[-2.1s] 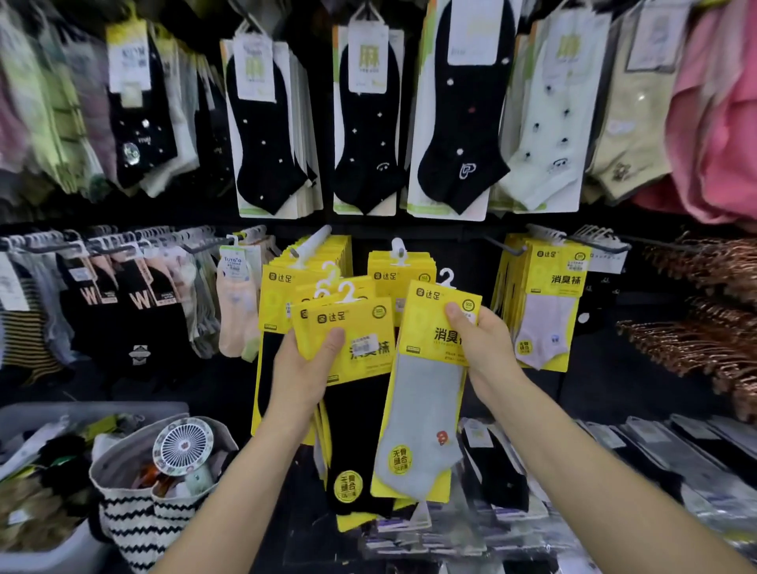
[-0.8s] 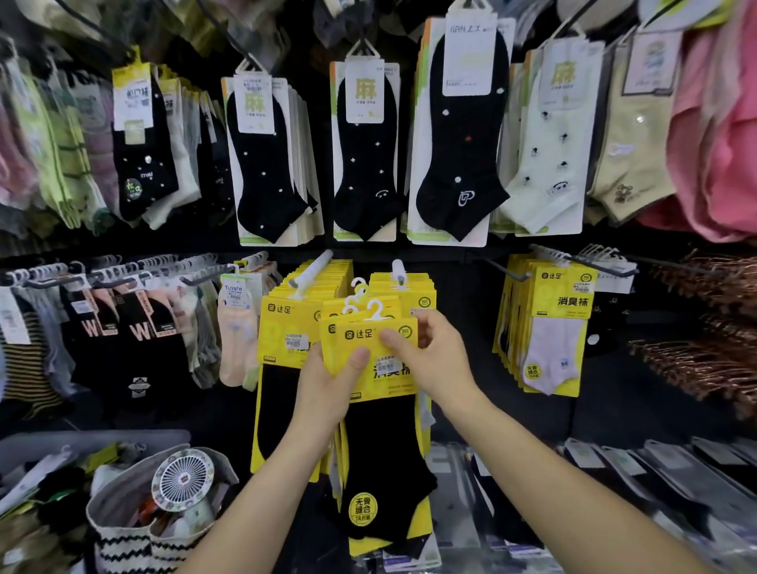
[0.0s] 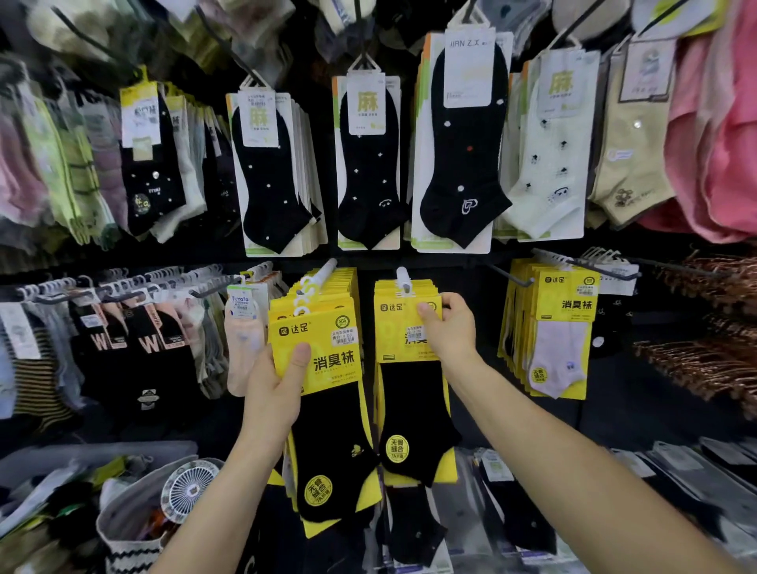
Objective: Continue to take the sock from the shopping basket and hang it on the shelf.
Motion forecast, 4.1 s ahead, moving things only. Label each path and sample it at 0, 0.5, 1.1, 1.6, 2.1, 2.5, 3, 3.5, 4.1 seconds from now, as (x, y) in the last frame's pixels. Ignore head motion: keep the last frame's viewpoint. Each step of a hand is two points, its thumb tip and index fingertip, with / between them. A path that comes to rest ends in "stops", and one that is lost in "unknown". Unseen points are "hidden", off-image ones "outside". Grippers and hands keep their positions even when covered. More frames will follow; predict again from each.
black sock pack with yellow emblem: (328, 414) (365, 417) (401, 423) (420, 405) (404, 371) (433, 398) hidden hidden hidden
plain white sock pack: hidden hidden hidden (359, 420) (329, 416) (389, 417) (417, 421) (409, 396) (406, 377)
left hand: (302, 340)/(304, 315) (343, 339)/(343, 329) (375, 358)/(362, 342) (349, 360)/(346, 346) (312, 356)/(314, 338) (374, 351)/(368, 337) (393, 359)/(389, 354) (329, 365)/(333, 356) (324, 362)/(326, 353)
right hand: (423, 301)/(428, 299) (392, 317)/(411, 315) (419, 319)/(422, 322) (434, 285)/(428, 293) (412, 279)/(411, 289) (388, 324)/(413, 321) (433, 307)/(435, 310) (428, 280)/(426, 291) (414, 270)/(417, 278)

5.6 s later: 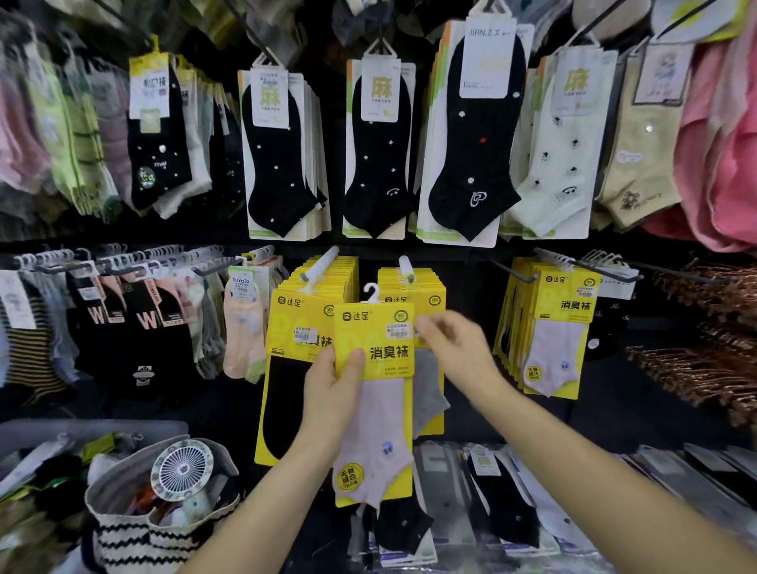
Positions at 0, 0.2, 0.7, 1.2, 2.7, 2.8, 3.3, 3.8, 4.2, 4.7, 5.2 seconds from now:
lilac sock pack with blue emblem: (374, 402) (408, 398) (412, 381) (411, 372) stops
left hand: (362, 348)/(368, 349) (393, 347)/(396, 344) (394, 345)/(393, 331) (376, 289)/(400, 290) (370, 278)/(394, 282) (366, 283)/(389, 282) (372, 319)/(389, 307) (272, 327)/(290, 327) (282, 341)/(308, 339) (274, 397)/(278, 365) outside
right hand: (416, 324)/(413, 326) (434, 336)/(428, 338) (429, 322)/(427, 332) (418, 318)/(421, 298) (457, 274)/(440, 279) (459, 288)/(444, 287) (457, 322)/(454, 303) (326, 368)/(346, 332) (311, 385)/(347, 325) (367, 447)/(385, 388) outside

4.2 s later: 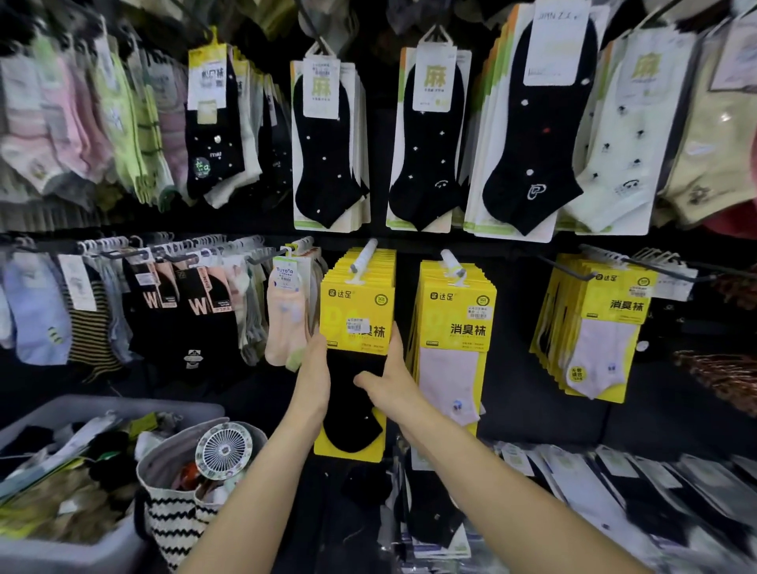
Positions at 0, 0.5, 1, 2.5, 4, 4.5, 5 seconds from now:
pale grey sock pack: hidden hidden outside outside (465, 370) (473, 381) (463, 363)
white sock pack with butterfly: hidden hidden hidden hidden (390, 389) (397, 393) (409, 401)
left hand: (328, 331)/(352, 330) (327, 386)/(327, 355) outside outside (367, 308)/(370, 300) (375, 315)/(374, 308) (395, 321)/(389, 312)
right hand: (357, 375)/(392, 317) (414, 440)/(430, 381) outside outside/(580, 553) (474, 290)/(476, 296) (480, 285)/(481, 295) (467, 286)/(469, 298)

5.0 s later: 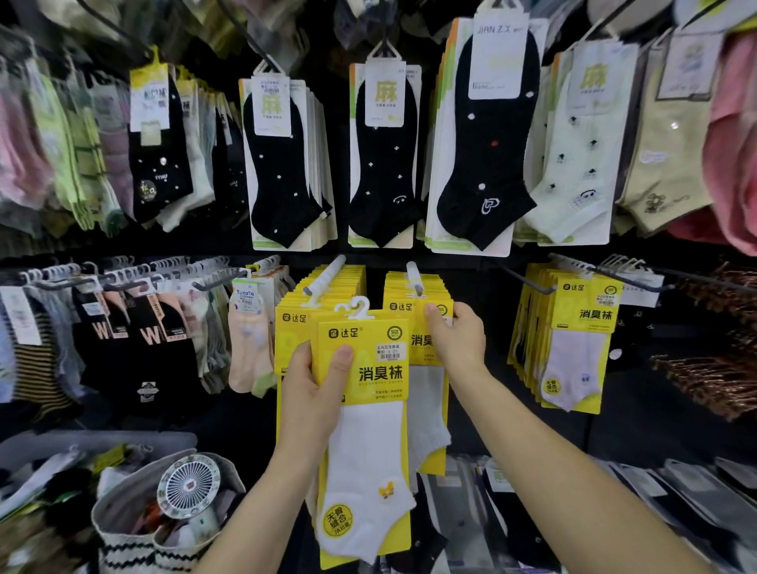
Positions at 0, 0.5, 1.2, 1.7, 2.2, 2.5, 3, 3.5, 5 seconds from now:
white sock pack with butterfly: (364, 432) (398, 433) (429, 403) (425, 385) hidden hidden hidden hidden hidden
white sock pack with butterfly: hidden hidden (343, 427) (366, 435) (417, 443) (433, 412) (418, 386) hidden hidden
pale pink sock pack: hidden hidden hidden hidden (361, 442) (345, 430) (346, 438) (408, 442) hidden
left hand: (346, 347)/(343, 337) (383, 341)/(375, 330) (319, 336)/(326, 328) (343, 343)/(347, 336) (359, 349)/(370, 338) (311, 344)/(326, 348) (320, 349)/(332, 351) (375, 348)/(386, 340) (367, 358)/(379, 359)
right hand: (430, 302)/(433, 315) (402, 334)/(423, 329) (437, 307)/(440, 307) (434, 321)/(445, 332) (433, 341)/(437, 344) (454, 322)/(454, 323) (432, 320)/(440, 331) (422, 339)/(429, 345) (444, 339)/(448, 345)

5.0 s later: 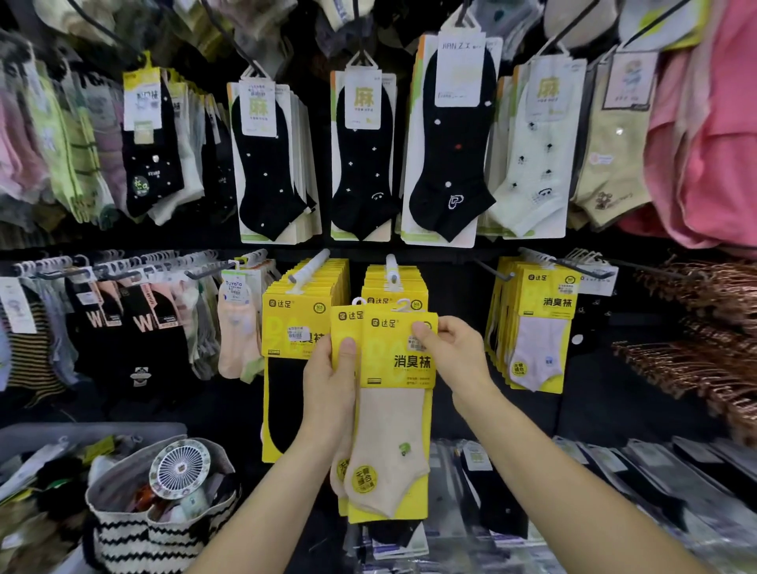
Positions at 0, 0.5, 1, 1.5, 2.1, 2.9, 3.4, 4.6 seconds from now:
beige sock pack with green emblem: (393, 414) (390, 388) (404, 378) (380, 308) hidden hidden hidden hidden
beige sock pack with green emblem: (345, 408) (310, 404) (340, 405) (390, 416) (394, 374) (393, 360) stops
left hand: (345, 337)/(356, 338) (283, 340)/(297, 344) (321, 339)/(334, 341) (383, 345)/(392, 347) (388, 348)/(363, 334) (380, 420)/(348, 391) outside outside
right hand: (416, 321)/(419, 327) (416, 296)/(419, 313) (414, 310)/(423, 316) (406, 307)/(404, 313) (396, 271)/(392, 277) (425, 419)/(443, 388) outside outside

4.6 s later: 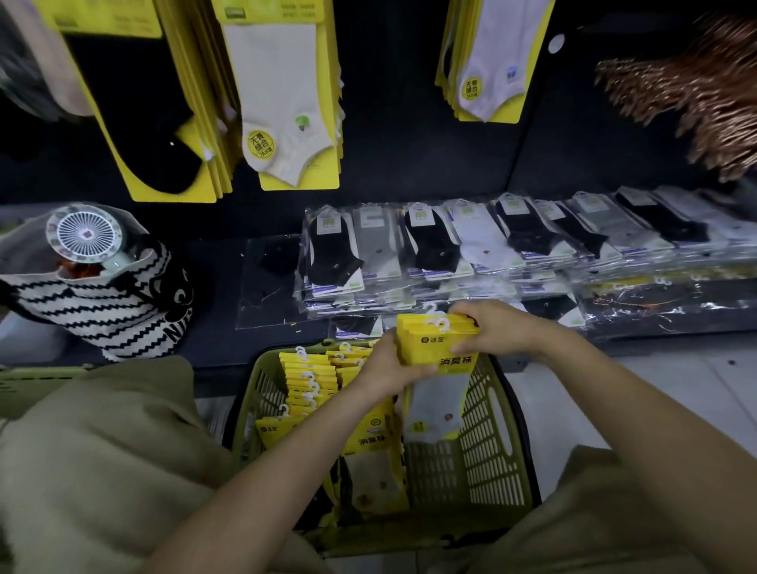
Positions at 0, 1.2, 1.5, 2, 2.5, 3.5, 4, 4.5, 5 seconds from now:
grey-blue sock pack with red emblem: (435, 385) (298, 280) (289, 223) (285, 69) (259, 65) outside hidden hidden hidden
lilac sock pack with blue emblem: hidden hidden hidden (162, 130) (106, 100) (267, 127) (292, 57) (288, 59) (273, 46)
bunch of pale pink sock packs: hidden hidden hidden hidden hidden (190, 141) (148, 119) (168, 134) (193, 122)
left hand: (433, 365)/(405, 331) (302, 208)/(282, 185) (242, 138)/(263, 137) outside outside outside outside outside outside
right hand: (447, 347)/(444, 322) (328, 139)/(325, 144) (316, 46)/(309, 57) outside outside outside outside outside outside

